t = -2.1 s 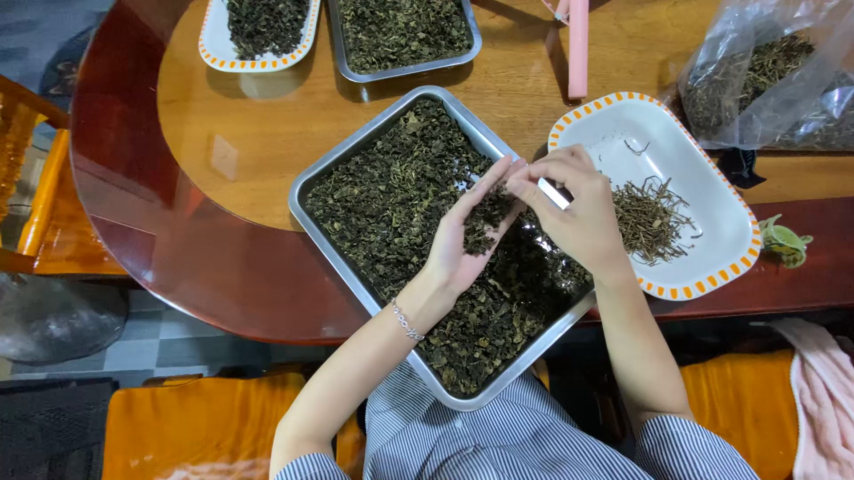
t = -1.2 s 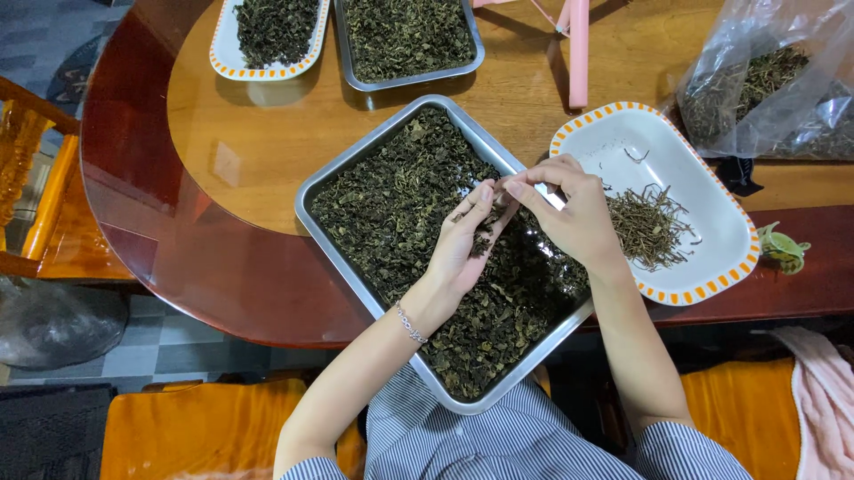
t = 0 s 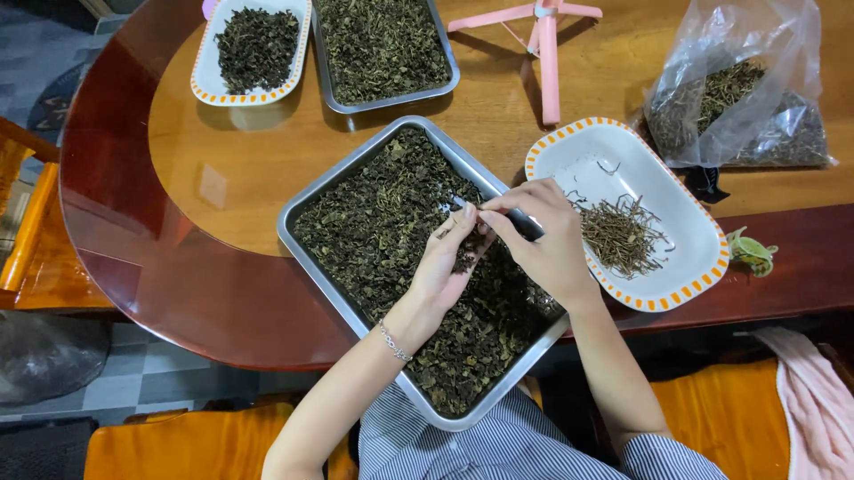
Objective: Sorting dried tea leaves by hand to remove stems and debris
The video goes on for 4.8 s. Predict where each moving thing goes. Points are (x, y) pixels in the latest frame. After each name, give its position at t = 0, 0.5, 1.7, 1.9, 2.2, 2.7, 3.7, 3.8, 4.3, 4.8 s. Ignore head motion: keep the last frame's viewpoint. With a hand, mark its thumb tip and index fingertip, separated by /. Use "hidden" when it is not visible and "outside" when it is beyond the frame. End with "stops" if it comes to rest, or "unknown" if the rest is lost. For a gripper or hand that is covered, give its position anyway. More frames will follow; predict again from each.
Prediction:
handful of dried tea leaves: hidden hidden hidden hidden hidden (466, 251) (446, 241) (447, 239) (453, 243) (421, 245)
left hand: (474, 206)/(483, 214) (482, 212)/(487, 222) (493, 214)/(495, 234) (477, 203)/(484, 238) (469, 237)/(468, 219) (444, 276)/(440, 221) (447, 257)/(448, 217) (445, 254)/(443, 226) (446, 254)/(436, 241) (434, 253)/(431, 238)
right hand: (487, 209)/(484, 206) (495, 212)/(491, 205) (628, 210)/(632, 218) (628, 227)/(649, 252) (591, 268)/(576, 245) (491, 261)/(493, 219) (465, 249)/(464, 219) (471, 244)/(463, 219) (474, 241)/(483, 215) (475, 280)/(475, 272)

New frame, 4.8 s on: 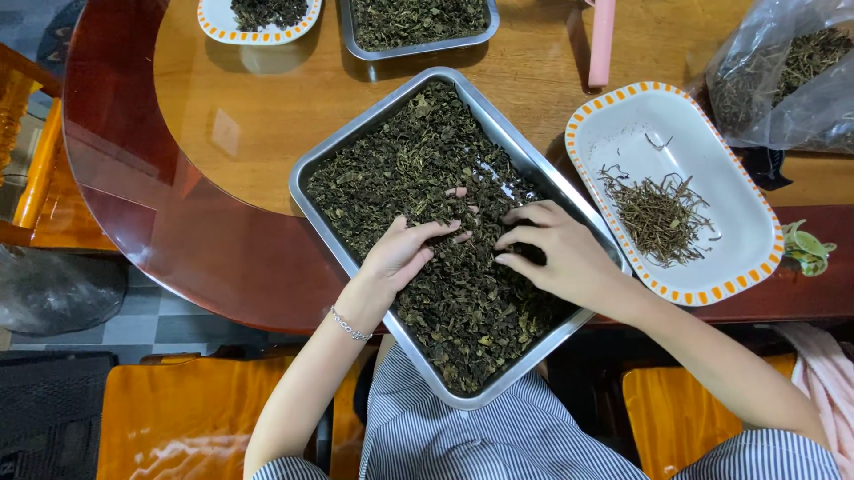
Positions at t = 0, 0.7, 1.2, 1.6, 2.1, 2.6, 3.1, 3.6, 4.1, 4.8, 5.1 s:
left hand: (457, 226)/(454, 208) (455, 224)/(443, 214) (466, 223)/(440, 214) (470, 220)/(427, 216) (472, 220)/(415, 219) (445, 203)/(465, 182) (440, 200)/(464, 194) (438, 198)/(461, 190) (444, 203)/(463, 194) (468, 215)/(473, 195) (450, 204)/(465, 194)
right hand: (501, 259)/(501, 250) (497, 248)/(501, 245) (469, 237)/(458, 233) (469, 235)/(463, 239) (478, 237)/(479, 237) (699, 190)/(689, 183) (598, 191)/(591, 184) (454, 209)/(454, 207) (458, 211)/(463, 209) (477, 200)/(483, 201) (506, 199)/(506, 198)

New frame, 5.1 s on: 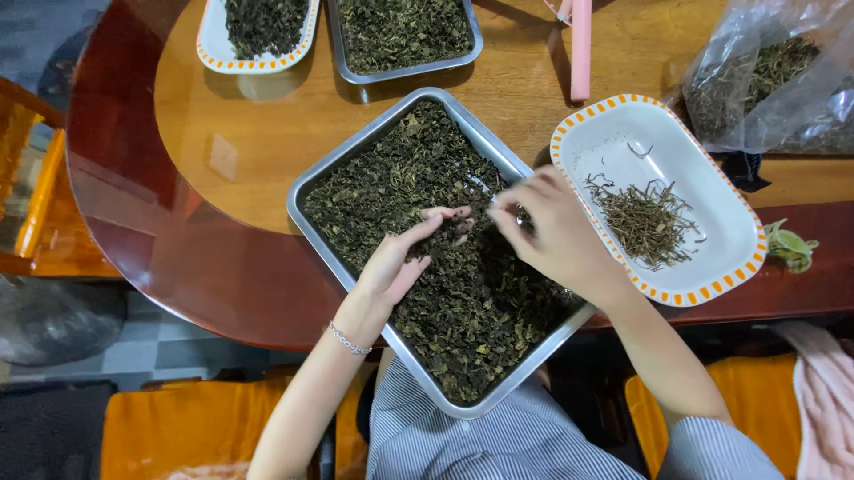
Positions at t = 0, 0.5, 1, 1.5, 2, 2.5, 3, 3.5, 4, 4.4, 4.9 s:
handful of dried tea leaves: (438, 235) (430, 220) (434, 243) (425, 252) (426, 254) (424, 256) (422, 256) (441, 231) (443, 233) (442, 239) (446, 243)
left hand: (443, 219)/(457, 208) (443, 238)/(450, 181) (430, 211)/(467, 203) (410, 201)/(463, 202) (403, 205)/(458, 208) (402, 205)/(457, 211) (396, 213)/(448, 217) (452, 244)/(462, 192) (453, 237)/(464, 194) (459, 240)/(467, 200) (460, 244)/(469, 214)
right hand: (496, 212)/(496, 211) (678, 222)/(681, 221) (467, 238)/(464, 233) (443, 244)/(445, 238) (438, 237)/(435, 235) (434, 236)/(432, 230) (428, 229)/(431, 227) (531, 225)/(523, 215) (624, 203)/(635, 191) (468, 228)/(468, 227) (473, 243)/(477, 241)

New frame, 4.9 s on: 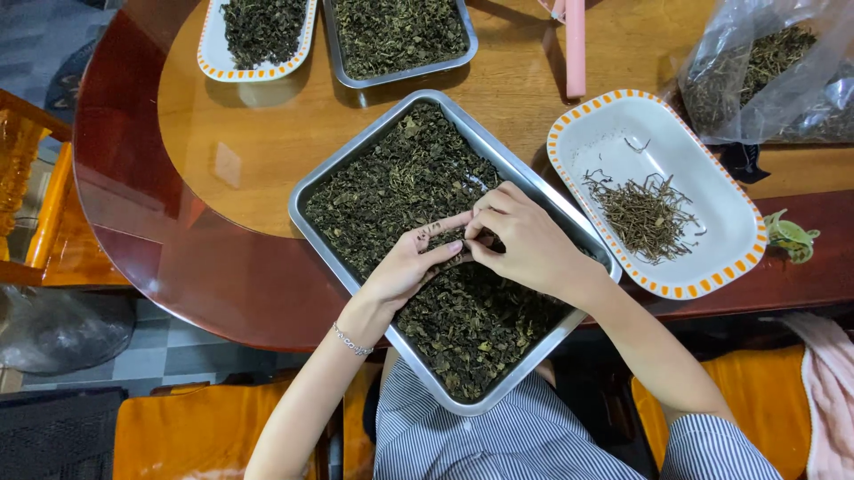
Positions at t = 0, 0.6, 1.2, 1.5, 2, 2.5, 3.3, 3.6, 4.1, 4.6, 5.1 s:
left hand: (461, 241)/(470, 211) (467, 234)/(478, 219) (462, 236)/(471, 217) (458, 230)/(462, 223) (466, 230)/(467, 232) (464, 235)/(462, 233) (464, 233)/(460, 225) (465, 235)/(462, 228) (467, 236)/(464, 235) (465, 235)/(469, 235) (482, 258)/(473, 227)
right hand: (474, 240)/(478, 237) (470, 232)/(473, 234) (469, 230)/(453, 218) (462, 232)/(457, 206) (469, 224)/(456, 213) (469, 225)/(462, 212) (468, 230)/(466, 214) (470, 230)/(466, 215) (468, 228)/(459, 214) (609, 164)/(595, 156) (542, 223)/(530, 210)

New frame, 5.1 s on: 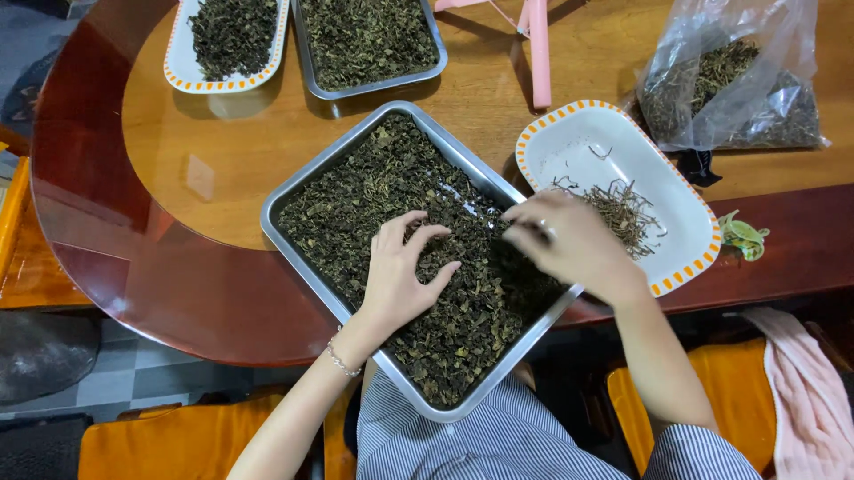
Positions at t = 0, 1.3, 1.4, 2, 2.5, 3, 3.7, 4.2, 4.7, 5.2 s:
handful of dried tea leaves: hidden (454, 254) (453, 250) (451, 231) (444, 229) (424, 238) (425, 240) (425, 239) (423, 244) (433, 247)
left hand: (456, 266)/(446, 235) (453, 249)/(454, 225) (455, 240)/(454, 219) (419, 221)/(436, 204) (398, 215)/(422, 198) (408, 216)/(431, 198) (411, 218)/(432, 192) (411, 216)/(438, 196) (409, 214)/(439, 198) (426, 224)/(443, 210)
right hand: (512, 230)/(500, 217) (454, 234)/(444, 226) (456, 224)/(447, 222) (457, 201)/(454, 198) (459, 202)/(455, 191) (434, 239)/(433, 235) (429, 244)/(433, 240) (429, 241)/(430, 235) (421, 245)/(427, 241) (441, 219)/(441, 219)

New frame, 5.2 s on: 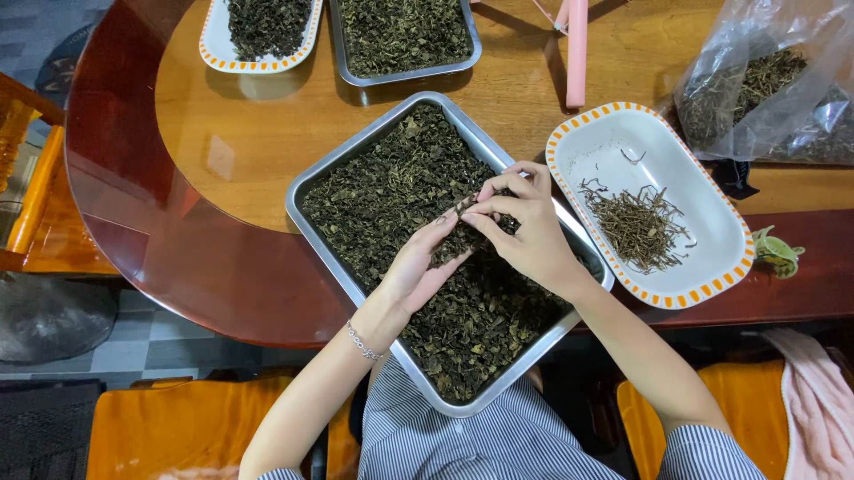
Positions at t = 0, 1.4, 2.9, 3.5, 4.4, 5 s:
handful of dried tea leaves: (455, 241) (431, 247) hidden hidden hidden hidden
handful of dried tea leaves: hidden hidden hidden (482, 240) (476, 233) (443, 239)
left hand: (449, 217)/(467, 205) (438, 239)/(447, 222) (461, 299)/(454, 224) (497, 252)/(489, 193) (443, 230)/(449, 223) (451, 232)/(454, 225)
right hand: (467, 214)/(467, 213) (519, 304)/(506, 248) (489, 274)/(476, 230) (478, 222)/(480, 205) (497, 202)/(480, 194) (481, 232)/(475, 219)

